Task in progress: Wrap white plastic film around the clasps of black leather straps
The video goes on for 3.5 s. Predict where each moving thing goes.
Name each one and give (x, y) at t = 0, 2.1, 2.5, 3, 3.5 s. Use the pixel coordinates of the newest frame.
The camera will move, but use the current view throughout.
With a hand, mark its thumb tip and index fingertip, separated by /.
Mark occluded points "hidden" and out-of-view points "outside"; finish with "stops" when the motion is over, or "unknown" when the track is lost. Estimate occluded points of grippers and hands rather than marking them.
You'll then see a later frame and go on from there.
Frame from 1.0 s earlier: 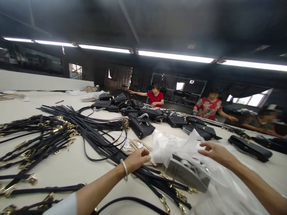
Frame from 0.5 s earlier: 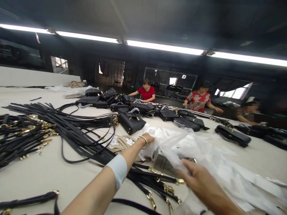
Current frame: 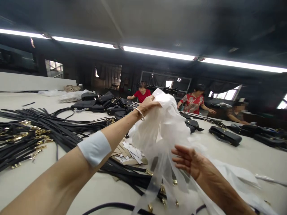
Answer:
bundle of white plastic film sleeves: (159, 125) (145, 138) (139, 144) (140, 144) (142, 144)
grey tape dispenser: (167, 164) (167, 164) (167, 164) (162, 159) (171, 164)
left hand: (165, 105)/(163, 99) (144, 134)/(146, 133) (134, 148)/(130, 141) (127, 161)/(129, 140) (124, 156)/(129, 141)
right hand: (189, 148)/(177, 149) (184, 87)/(187, 91) (189, 161)/(199, 156) (165, 160)/(173, 148) (191, 137)/(189, 139)

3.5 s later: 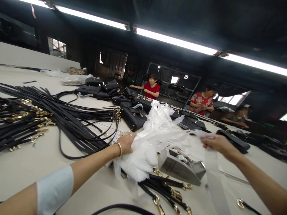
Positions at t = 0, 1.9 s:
bundle of white plastic film sleeves: (150, 140) (140, 149)
left hand: (131, 151)/(135, 136) (125, 184)/(125, 164)
right hand: (209, 141)/(204, 143) (163, 196)/(162, 199)

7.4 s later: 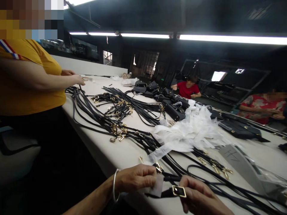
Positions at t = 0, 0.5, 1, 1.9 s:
black leather strap with gold buckle: (178, 191) (200, 202) outside outside
single white plastic film sleeve: (156, 185) (156, 191) (172, 182) (180, 200)
left hand: (160, 179)/(160, 188) (158, 186)/(153, 189) (176, 178)/(168, 185) (185, 194)/(174, 198)
right hand: (181, 184)/(182, 195) (211, 197)/(217, 214) outside outside

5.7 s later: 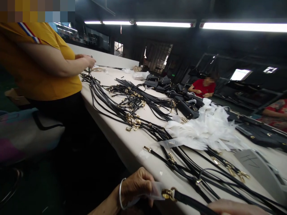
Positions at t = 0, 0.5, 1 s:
black leather strap with gold buckle: (191, 202) (186, 202) (180, 211)
single white plastic film sleeve: (156, 191) (159, 196) (177, 208)
left hand: (153, 187)/(156, 198) (158, 193)/(165, 205) (173, 208)/(175, 210)

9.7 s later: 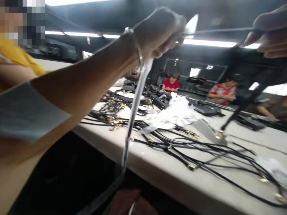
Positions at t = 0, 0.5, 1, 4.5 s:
black leather strap with gold buckle: (215, 31) (281, 95) outside hidden
single white plastic film sleeve: (137, 102) (218, 123) hidden hidden
left hand: (172, 24)/(179, 53) (271, 93)/(272, 100) unknown

